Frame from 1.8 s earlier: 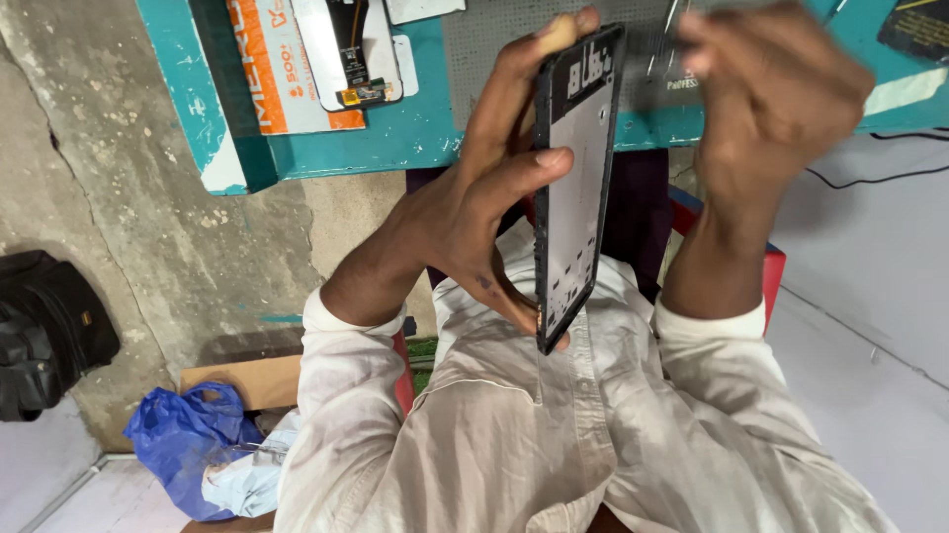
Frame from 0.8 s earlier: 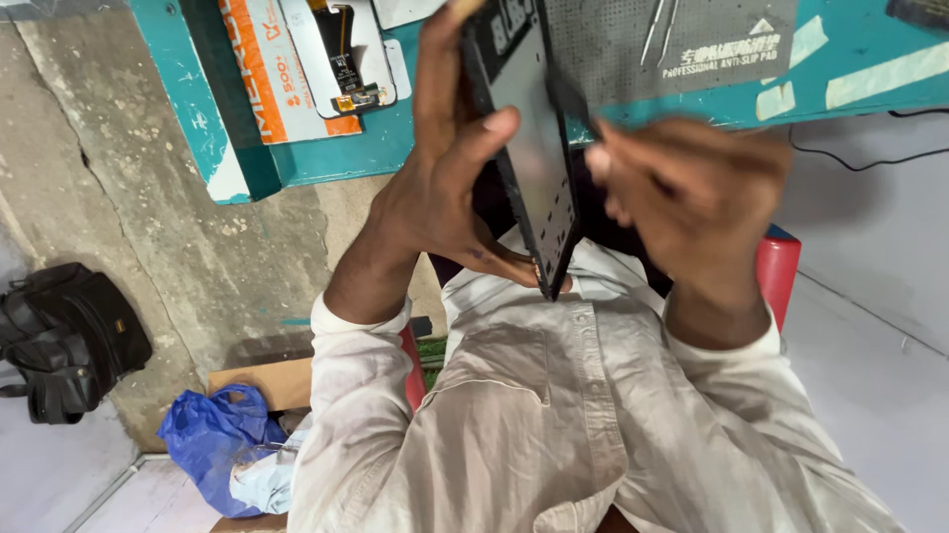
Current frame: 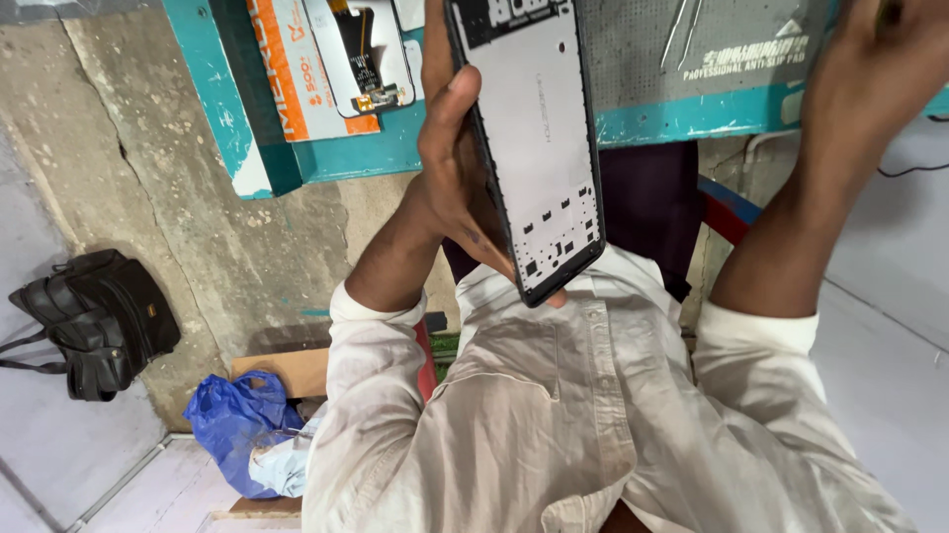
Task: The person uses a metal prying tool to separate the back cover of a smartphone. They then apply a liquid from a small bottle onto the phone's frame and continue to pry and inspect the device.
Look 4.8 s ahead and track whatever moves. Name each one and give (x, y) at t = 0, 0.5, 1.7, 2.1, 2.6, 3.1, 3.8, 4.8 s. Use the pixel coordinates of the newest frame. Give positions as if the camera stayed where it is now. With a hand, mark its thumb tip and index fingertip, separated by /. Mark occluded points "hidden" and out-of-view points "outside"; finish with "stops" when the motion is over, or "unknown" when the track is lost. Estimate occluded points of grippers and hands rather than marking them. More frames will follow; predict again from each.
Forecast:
black smartphone frame with silver plate: (534, 133) (524, 171) (545, 183) (544, 178) (543, 179) (546, 175) (542, 167) (537, 165)
green Colgate toothbrush: (890, 15) (831, 62) stops
left hand: (550, 293)/(474, 79) (560, 318)/(453, 160) (562, 346)/(473, 160) (537, 315)/(486, 137) (534, 311)/(486, 143) (530, 311)/(496, 140) (538, 292)/(503, 164) (525, 347)/(462, 89)
right hand: (858, 4)/(861, 16) (615, 198)/(605, 179) (627, 213)/(620, 207) (626, 201)/(620, 197) (625, 198)/(618, 198) (627, 201)/(617, 181) (611, 199)/(605, 183) (613, 211)/(606, 187)

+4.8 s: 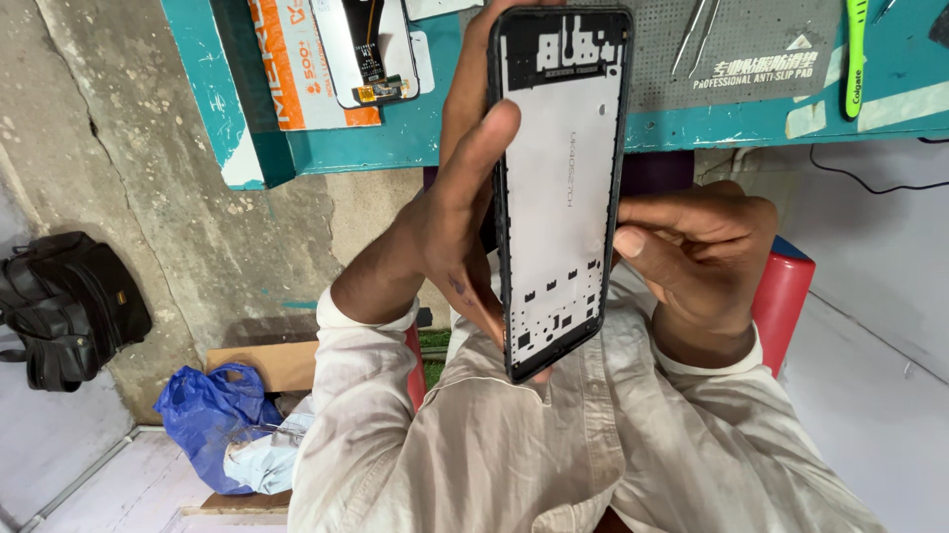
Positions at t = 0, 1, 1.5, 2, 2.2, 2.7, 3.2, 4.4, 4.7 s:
black smartphone frame with silver plate: (559, 192) (547, 198) (563, 171) (498, 203) (481, 230) (507, 242) (477, 246) (550, 301) (548, 304)
left hand: (529, 371)/(491, 117) (475, 380)/(509, 51) (549, 303)/(479, 37) (524, 308)/(300, 180) (462, 333)/(276, 221) (443, 327)/(418, 217) (317, 306)/(444, 189) (448, 495)/(487, 451) (458, 498)/(491, 456)
right hand: (624, 231)/(619, 204) (611, 183)/(653, 171) (623, 175)/(621, 186) (686, 177)/(710, 133) (687, 149)/(666, 124) (651, 125)/(672, 139) (679, 127)/(693, 111) (655, 178)/(643, 170) (653, 172)/(641, 174)

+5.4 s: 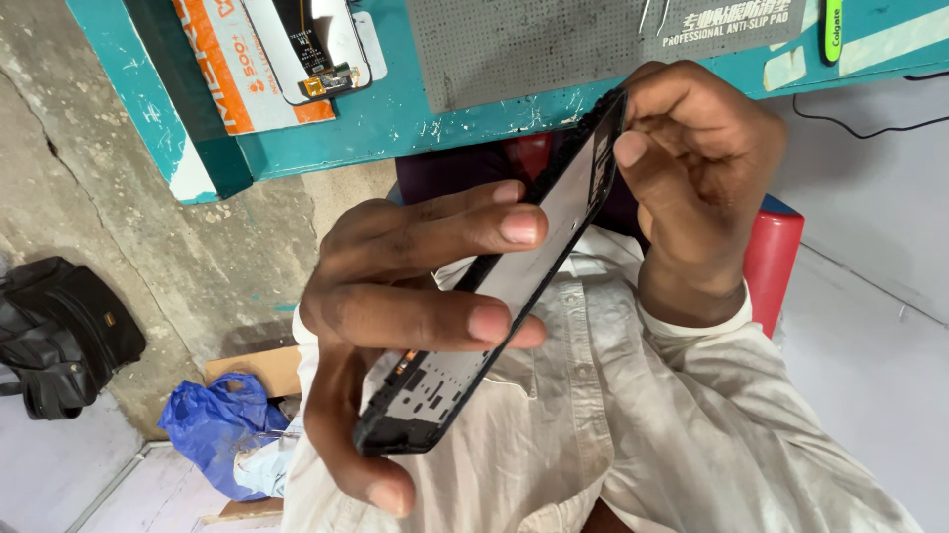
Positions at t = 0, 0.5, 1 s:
black smartphone frame with silver plate: (504, 274) (504, 250) (463, 243)
left hand: (402, 493)/(481, 315) (371, 451)/(482, 284) (327, 371)/(444, 235)
right hand: (625, 134)/(624, 135) (681, 69)/(635, 120) outside/(745, 9)

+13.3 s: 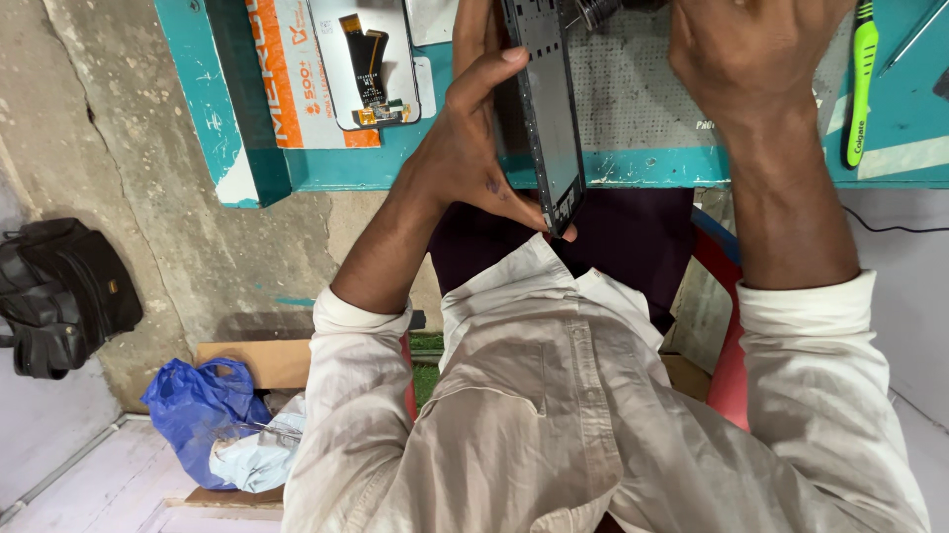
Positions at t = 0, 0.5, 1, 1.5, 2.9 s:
black smartphone frame with silver plate: (546, 101) (546, 101) (542, 94) (528, 82) (500, 83)
small dark bottle: (623, 6) (620, 3) (618, 9) (625, 14) (642, 38)
left hand: (557, 237)/(507, 66) (556, 238)/(518, 69) (555, 225)/(507, 58) (561, 214)/(475, 53) (556, 182)/(421, 46)
right hand: outside/(704, 10) outside/(716, 16) outside/(701, 14) outside outside/(618, 14)

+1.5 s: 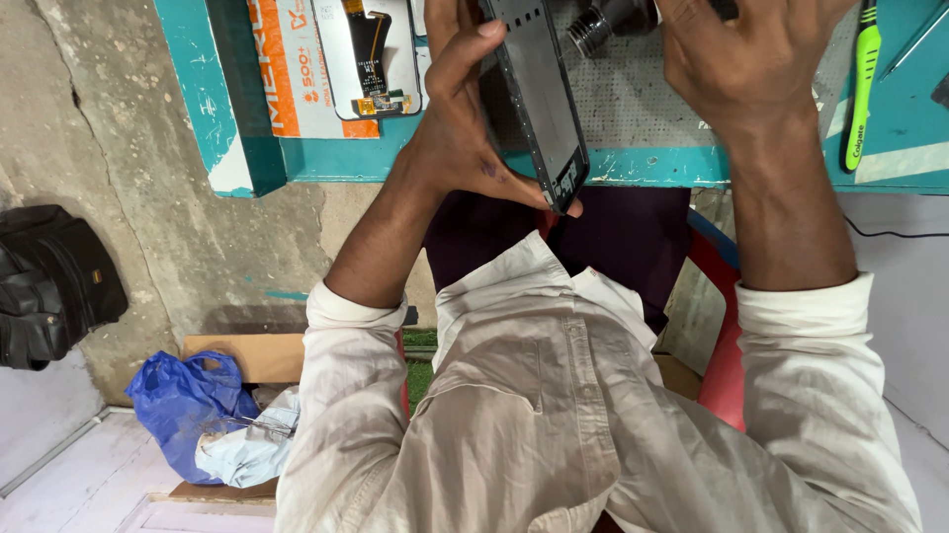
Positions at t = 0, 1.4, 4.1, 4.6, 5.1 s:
black smartphone frame with silver plate: (537, 77) (508, 77) (557, 67) (553, 69) (549, 74)
metal tweezers: hidden hidden hidden (792, 111) (749, 166)
small dark bottle: (635, 13) (651, 38) hidden hidden hidden
left hand: (563, 212)/(487, 45) (559, 180)/(432, 35) (556, 193)/(562, 24) (551, 180)/(558, 18) (550, 174)/(539, 3)
right hand: outside outside/(629, 12) unknown

